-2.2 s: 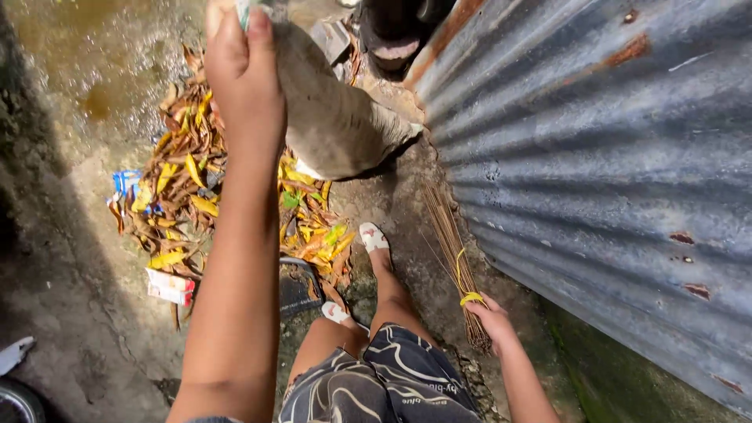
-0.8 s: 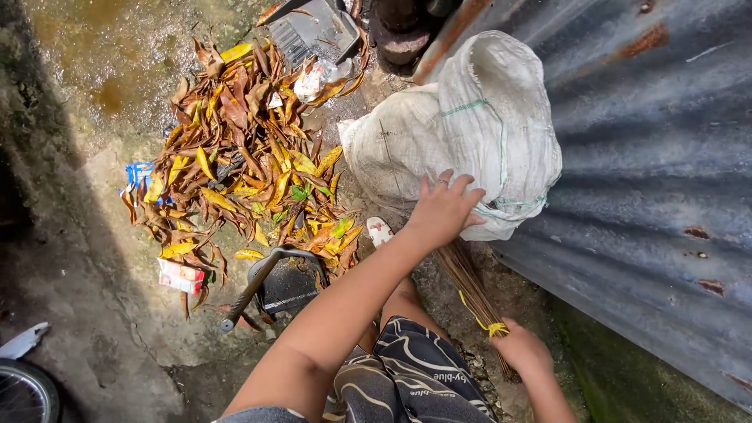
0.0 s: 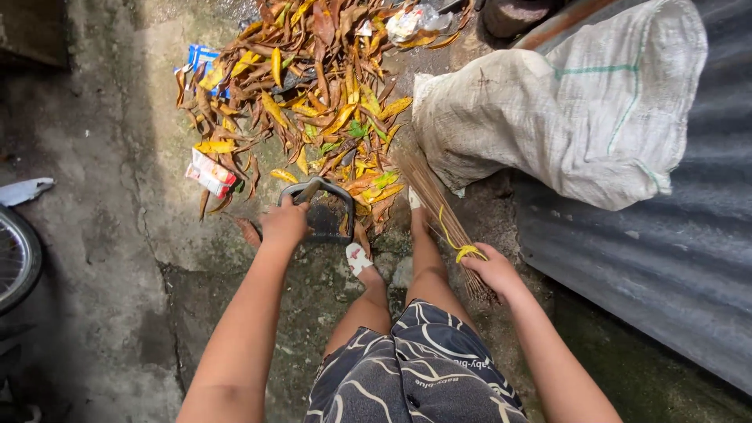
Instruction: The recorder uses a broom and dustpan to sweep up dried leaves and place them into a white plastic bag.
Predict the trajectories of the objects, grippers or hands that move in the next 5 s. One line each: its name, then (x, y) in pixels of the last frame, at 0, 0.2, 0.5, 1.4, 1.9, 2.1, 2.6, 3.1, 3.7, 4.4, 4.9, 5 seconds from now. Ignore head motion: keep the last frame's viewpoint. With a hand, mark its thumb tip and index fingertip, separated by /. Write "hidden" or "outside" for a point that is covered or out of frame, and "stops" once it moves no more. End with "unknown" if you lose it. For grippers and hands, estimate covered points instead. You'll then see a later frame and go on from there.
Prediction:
stick broom with yellow tie: (444, 221) (443, 229) (441, 239) (384, 238) (298, 212) (339, 220) (292, 184) (179, 251) (147, 238) (224, 188) (318, 189) (332, 186)
black long-handled dustpan: (321, 211) (309, 219) (288, 209) (218, 252) (183, 272) (169, 273) (146, 282) (109, 302) (55, 314) (69, 290) (118, 244) (127, 237)
red and white snack wrapper: (211, 173) (211, 173) (211, 173) (211, 173) (211, 173) (211, 173) (211, 173) (211, 173) (211, 173) (240, 131) (227, 120) (249, 128)
left hand: (311, 231)/(308, 205) (288, 213)/(297, 203) (233, 204)/(233, 196) (118, 322)/(109, 326) (89, 366)/(91, 372) (91, 375)/(92, 380) (92, 405)/(95, 410) (98, 419)/outside (103, 399)/(106, 403) (109, 346)/(108, 351) (144, 266)/(138, 268) (154, 255)/(147, 255)
right hand: (463, 263)/(474, 244) (463, 268)/(473, 251) (457, 270)/(458, 268) (396, 262)/(394, 270) (322, 228)/(318, 235) (353, 237)/(349, 244) (300, 221)/(315, 216) (203, 265)/(212, 255) (167, 251)/(179, 238) (248, 200)/(254, 203) (348, 228)/(356, 212) (360, 228)/(366, 213)

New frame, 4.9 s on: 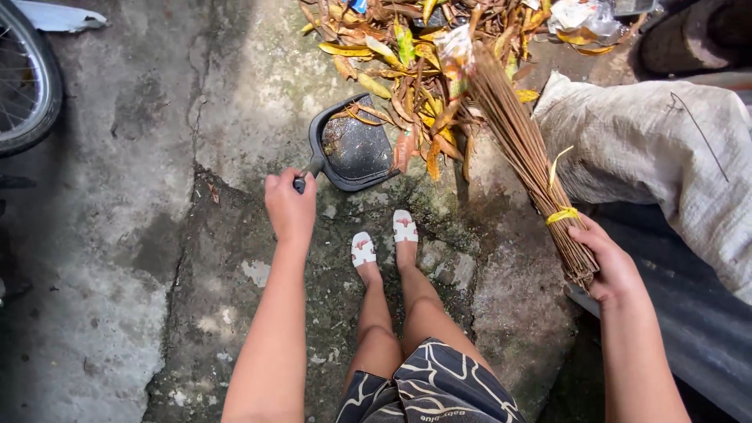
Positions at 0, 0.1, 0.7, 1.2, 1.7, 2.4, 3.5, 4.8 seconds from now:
stick broom with yellow tie: (535, 170) (550, 173) (449, 172) (516, 189) (441, 146) (439, 185) (444, 165) (487, 231)
black long-handled dustpan: (353, 146) (367, 142) (401, 140) (377, 145) (374, 144) (372, 146) (371, 151) (396, 163)
red and white snack wrapper: (455, 49) (485, 70) (485, 70) (485, 70) (429, 92) (386, 143) (407, 200) (426, 216)
left hand: (310, 176)/(299, 175) (331, 169)/(319, 165) (386, 168)/(371, 159) (371, 177)/(355, 176) (366, 171)/(353, 170) (364, 173)/(352, 170) (355, 168)/(341, 163) (342, 207)/(332, 197)
right hand: (572, 228)/(564, 210) (579, 232)/(573, 216) (448, 215)/(441, 216) (546, 243)/(553, 216) (437, 185)/(441, 179) (457, 240)/(466, 212) (472, 214)/(476, 190) (503, 296)/(516, 266)

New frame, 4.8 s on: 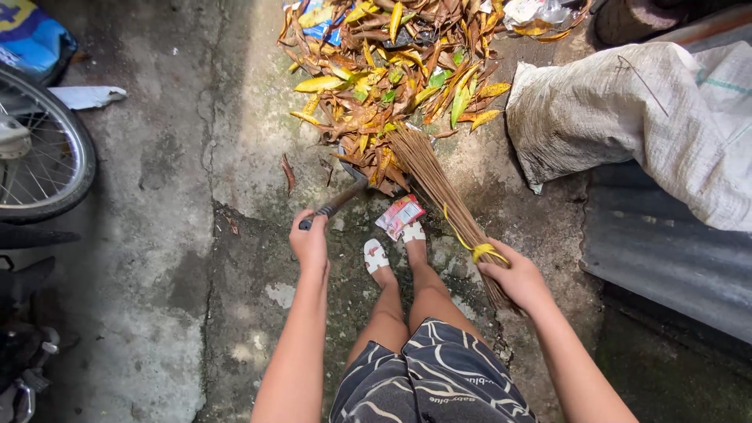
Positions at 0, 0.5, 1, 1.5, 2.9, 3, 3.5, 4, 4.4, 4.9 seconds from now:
white woven sack: (635, 118) (635, 118) (635, 118) (635, 118) (635, 118) (635, 118) (635, 118) (635, 118) (635, 118) (576, 111)
stick broom with yellow tie: (452, 211) (557, 265) (632, 299) (610, 245) (659, 232) stops
black long-handled dustpan: (364, 170) (414, 177) (423, 174) (438, 154) (480, 172) (479, 168) (469, 148) (610, 198) (670, 235) (602, 180)
left hand: (323, 217)/(314, 211) (324, 233)/(313, 223) (329, 213)/(317, 208) (354, 236)/(336, 234) (586, 250)/(598, 219) (608, 255)/(631, 224) (609, 225)/(609, 181) (430, 151)/(416, 146) outside (632, 192)/(608, 189)
right hand: (481, 268)/(489, 240) (585, 320)/(591, 293) (647, 349)/(662, 332) (649, 262)/(630, 255) (536, 218)/(525, 207) (536, 216)/(534, 198) (587, 187)/(594, 182) outside outside (653, 343)/(666, 333)

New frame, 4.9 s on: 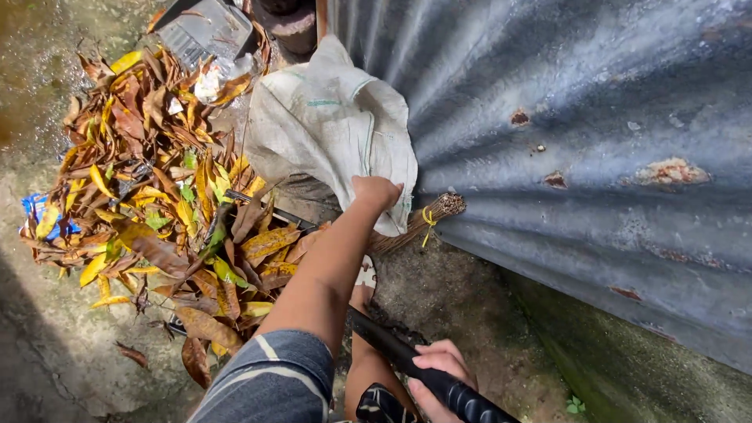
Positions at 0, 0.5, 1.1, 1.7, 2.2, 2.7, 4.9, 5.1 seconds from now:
white woven sack: (335, 135) (334, 133) (359, 128) (341, 102) (345, 127) (329, 94) (347, 90) (338, 97)
black long-handled dustpan: (276, 276) (275, 278) (274, 295) (401, 313) (391, 261) (380, 203) hidden hidden
left hand: (399, 187)/(387, 193) (402, 223)/(399, 221) (318, 165)/(317, 156) (244, 158)/(256, 132) (268, 200)/(275, 170) (255, 228)/(254, 184) (277, 163)/(253, 119) (268, 156)/(240, 114)
right hand: (413, 381)/(419, 361) (407, 382)/(415, 363) (406, 377)/(412, 358) outside unknown

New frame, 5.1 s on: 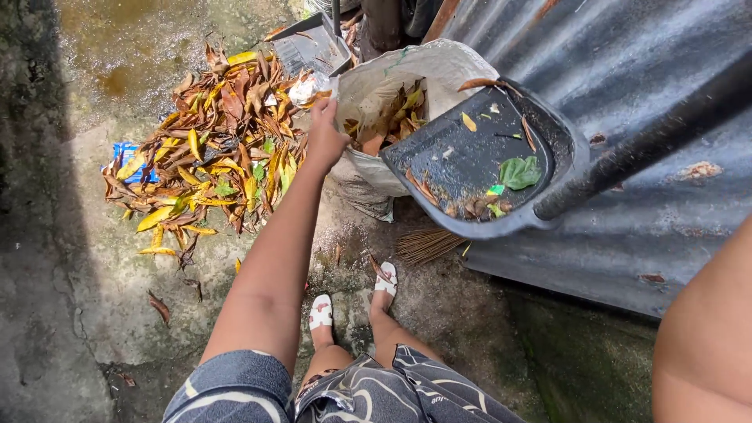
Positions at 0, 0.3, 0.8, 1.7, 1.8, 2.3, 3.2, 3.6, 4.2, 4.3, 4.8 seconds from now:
white woven sack: (394, 115) (390, 122) (402, 103) (400, 133) stops
stick broom with yellow tie: (432, 244) (432, 244) (432, 244) (432, 244) (363, 165) (350, 239) (6, 378) outside outside outside outside
black long-handled dustpan: hidden hidden (471, 269) (289, 209) (281, 211) (223, 256) (121, 329) (100, 342) (112, 370) (107, 380) (69, 416)
red and white snack wrapper: (288, 296) (288, 296) (288, 296) (288, 296) (288, 296) (288, 296) (288, 296) (196, 264) (103, 252) stops
left hand: (346, 137)/(336, 98) (337, 116)/(317, 81) (365, 30)/(351, 14) (250, 251)/(241, 253) (235, 258)/(226, 261) (216, 307)/(203, 309) (58, 419)/outside outside outside outside outside

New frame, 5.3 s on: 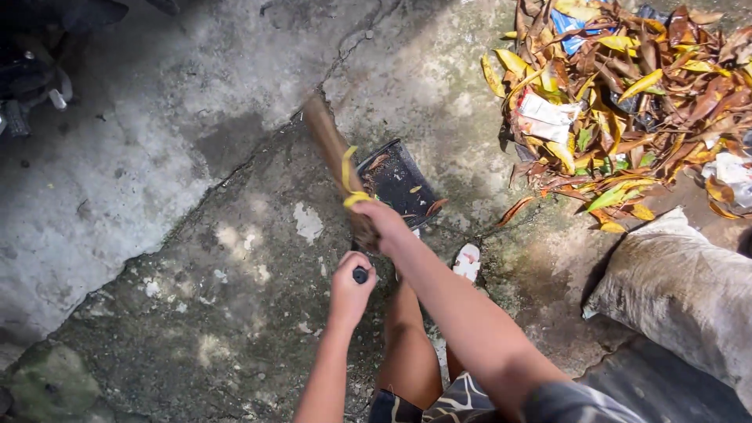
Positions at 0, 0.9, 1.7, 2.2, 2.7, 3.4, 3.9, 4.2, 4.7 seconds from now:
stick broom with yellow tie: (341, 170) (583, 249) (662, 311) (721, 287) (618, 293) (527, 255) (634, 301) (538, 247) (539, 287)
black long-handled dustpan: (394, 188) (422, 206) (572, 233) (571, 219) (554, 204) (542, 208) (544, 219) (541, 223) (553, 238)
red and white snack wrapper: (546, 118) (546, 118) (546, 118) (546, 118) (618, 162) (530, 132) (489, 124) stops
crumpled white plastic wrapper: (731, 176) (731, 176) (731, 176) (731, 176) (596, 194) (515, 176) (536, 196) (531, 193) (501, 203)
left hand: (368, 271)/(360, 270) (385, 262)/(379, 258) (493, 240)/(490, 237) (507, 228)/(505, 226) (501, 212)/(491, 199) (499, 223)/(493, 208) (505, 234)/(502, 221) (505, 237)/(501, 222) (484, 231)/(477, 218)
right hand: (355, 206)/(353, 205) (597, 302)/(583, 305) (636, 358)/(637, 349) (712, 295)/(703, 291) (632, 334)/(621, 320) (520, 299)/(524, 283) (622, 320)/(614, 319) (523, 283)/(519, 276) (531, 355)/(543, 332)

